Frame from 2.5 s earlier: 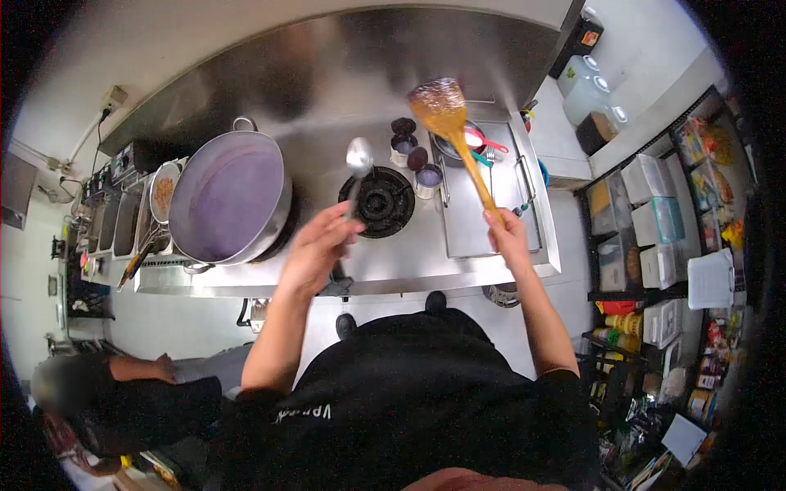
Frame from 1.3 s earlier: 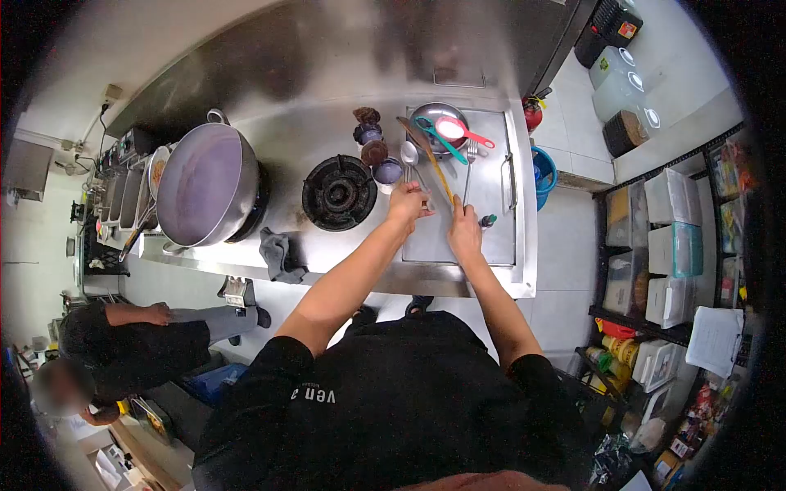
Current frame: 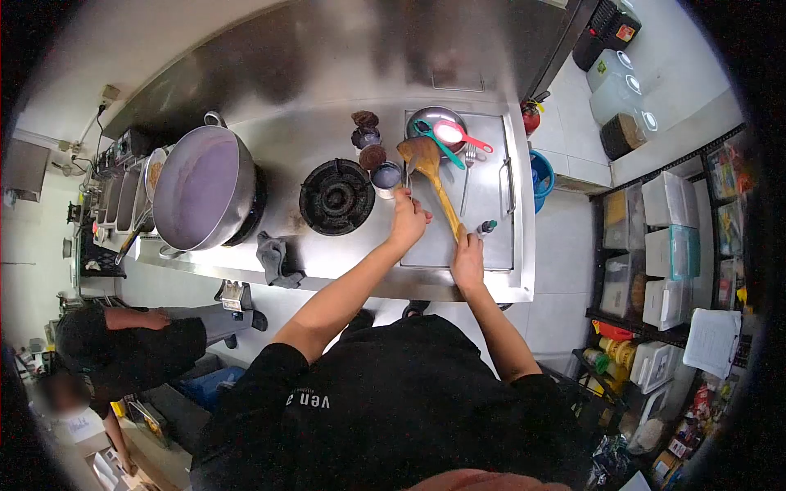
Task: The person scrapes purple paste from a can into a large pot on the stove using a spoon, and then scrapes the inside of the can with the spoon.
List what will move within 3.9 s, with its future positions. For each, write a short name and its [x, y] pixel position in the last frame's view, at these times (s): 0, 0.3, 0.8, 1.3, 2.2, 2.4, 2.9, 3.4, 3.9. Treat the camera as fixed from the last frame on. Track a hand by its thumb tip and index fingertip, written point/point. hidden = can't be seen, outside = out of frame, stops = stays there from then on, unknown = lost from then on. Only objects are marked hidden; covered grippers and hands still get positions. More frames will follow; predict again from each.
long metal spoon: [408, 180] [409, 179] [419, 184] [425, 177] [406, 187] stops
wooden spatula: [438, 188] [439, 190] [431, 215] stops
teal plastic spoon: [443, 146] [443, 146] [438, 142] [435, 124] [452, 140] [440, 167] [392, 172] [386, 170] [393, 165]
left hand: [417, 206]/[412, 191] [416, 207]/[407, 185] [422, 217]/[414, 192] [427, 207]/[421, 184] [456, 217]/[450, 195] [404, 236]/[393, 220] [395, 193]/[363, 171] stops
right hand: [458, 246]/[464, 224] [455, 249]/[460, 229] [446, 157]/[457, 157] [453, 141]/[458, 140] [481, 167]/[477, 165] [466, 172]/[467, 173] [401, 172]/[401, 169] [399, 173]/[397, 169] [405, 168]/[398, 158]

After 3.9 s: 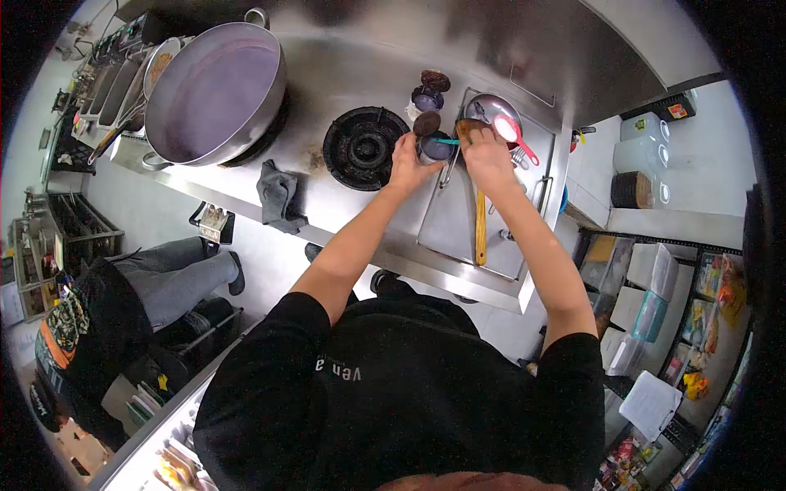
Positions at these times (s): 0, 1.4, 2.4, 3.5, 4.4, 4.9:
teal plastic spoon: [452, 141] [140, 120] [102, 165] [294, 215] [274, 205] [299, 214]
open can of purple paste: [434, 149] [193, 166] [136, 164] [319, 213] stops
left hand: [441, 165]/[418, 134] [193, 184]/[179, 136] [142, 178]/[126, 154] [312, 233]/[313, 191] [303, 171]/[310, 169] [304, 175]/[310, 174]
right hand: [473, 153]/[468, 140] [154, 99]/[149, 82] [108, 155]/[109, 150] [326, 235]/[326, 221] [321, 232]/[316, 211] [343, 225]/[337, 211]

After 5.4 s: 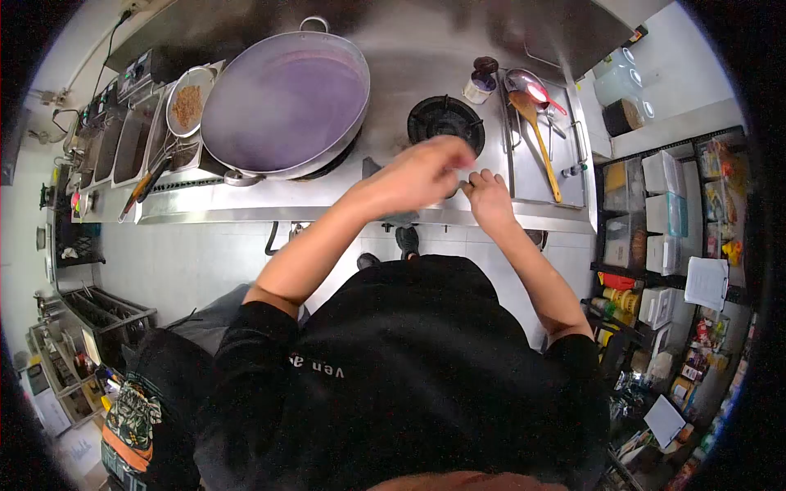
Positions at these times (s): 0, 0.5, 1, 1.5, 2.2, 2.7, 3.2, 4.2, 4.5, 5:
teal plastic spoon: [457, 176] [446, 179] [449, 182] [452, 186] [450, 187] [442, 178] [435, 185] [440, 180] [451, 189] [445, 181]
left hand: [450, 177]/[465, 163] [517, 471]/[572, 470] [493, 181]/[505, 159] [424, 153]/[424, 150] [421, 158]/[423, 157] [421, 160]/[420, 157] [419, 167]/[420, 163] [416, 162]/[419, 160] stops
right hand: [471, 195]/[468, 190] [466, 187]/[464, 183] [466, 179]/[469, 171] [468, 194]/[467, 188] [469, 194]/[468, 191] [460, 188]/[460, 182] [454, 195]/[453, 185] [458, 190]/[455, 183] [469, 194]/[469, 191] [466, 189]/[463, 181]

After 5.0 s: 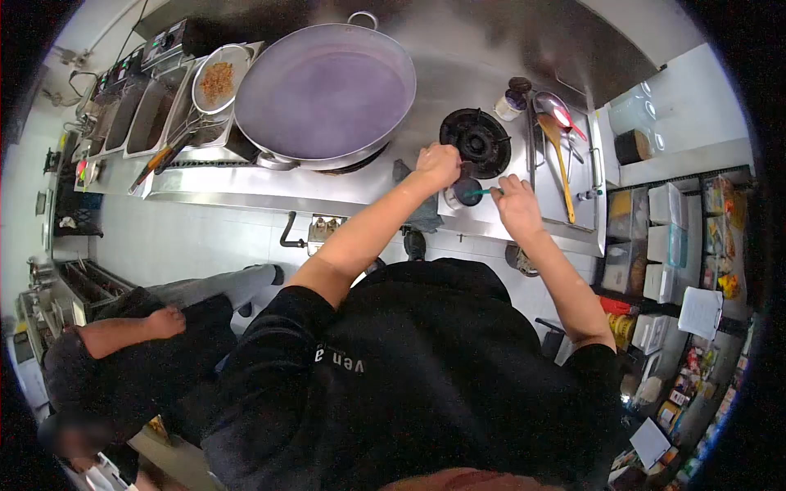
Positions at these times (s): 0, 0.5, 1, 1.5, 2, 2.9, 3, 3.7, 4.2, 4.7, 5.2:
teal plastic spoon: [481, 191] [478, 199] [479, 190] [484, 184] [491, 185] [499, 200] [496, 205] [497, 200] [491, 200] [490, 184] [483, 190]
open can of purple paste: [464, 193] [464, 193] [468, 193] [472, 194] [475, 194] [484, 193] [483, 195] [482, 197] [479, 191] [473, 190] [473, 190]
left hand: [453, 166]/[455, 165] [455, 169]/[454, 166] [456, 169]/[454, 165] [463, 170]/[459, 166] [473, 170]/[470, 166] [479, 175]/[477, 172] [478, 177]/[477, 175] [479, 178]/[478, 174] [470, 170]/[470, 165] [458, 164]/[456, 159] [458, 165]/[454, 159]
right hand: [501, 202]/[497, 193] [498, 206]/[497, 203] [495, 201]/[494, 195] [499, 196]/[497, 189] [510, 199]/[508, 191] [514, 212]/[512, 206] [511, 216]/[511, 213] [514, 213]/[513, 204] [505, 211]/[506, 205] [504, 199]/[505, 193] [499, 199]/[497, 193]

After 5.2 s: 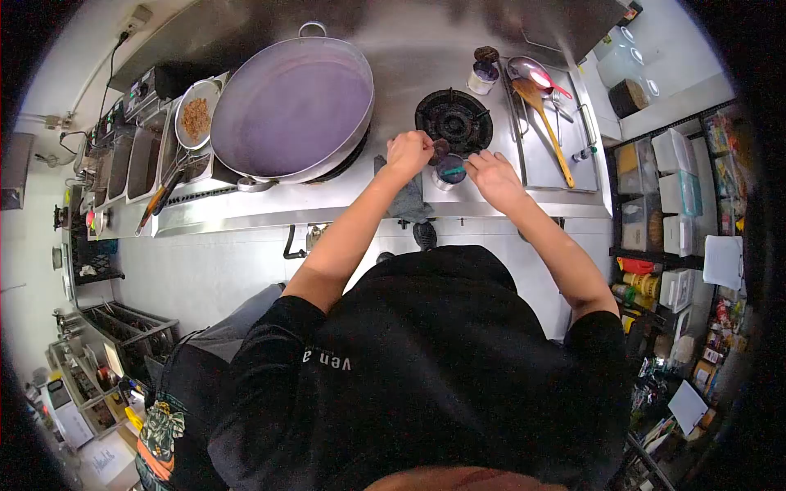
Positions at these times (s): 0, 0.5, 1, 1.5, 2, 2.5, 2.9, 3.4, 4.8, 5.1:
right hand: [476, 176]/[473, 170] [472, 181]/[470, 176] [471, 178]/[472, 176] [469, 178]/[470, 175] [479, 170]/[478, 168] [500, 351]/[444, 354] [509, 375]/[455, 364] [503, 147]/[495, 136] [473, 178]/[475, 179] [482, 164]/[481, 164]

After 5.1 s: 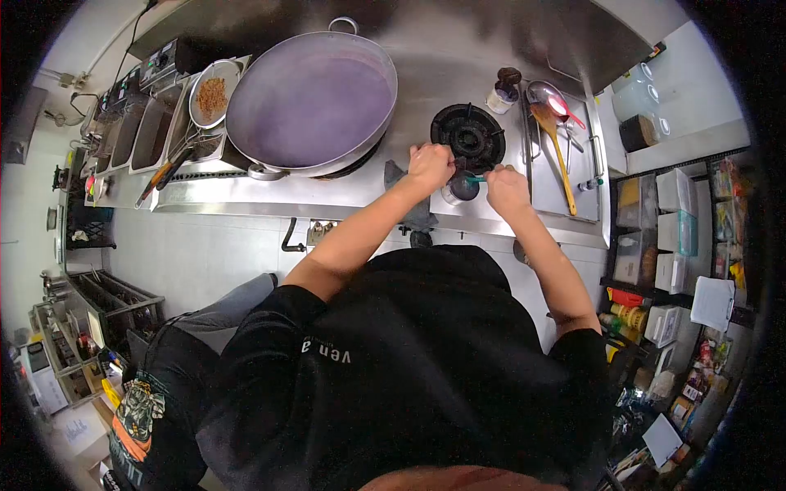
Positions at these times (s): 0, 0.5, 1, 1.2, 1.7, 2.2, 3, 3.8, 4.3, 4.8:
teal plastic spoon: [478, 178] [478, 195] [486, 178] [479, 193] [485, 187] [478, 182] [475, 175] [472, 187] [477, 180] [480, 188]
right hand: [493, 183]/[493, 183] [502, 200]/[495, 197] [495, 189]/[493, 184] [494, 201]/[495, 198] [495, 194]/[496, 193] [492, 193]/[490, 191] [483, 188]/[485, 188] [486, 189]/[486, 190] [491, 191]/[491, 189] [499, 190]/[498, 188]

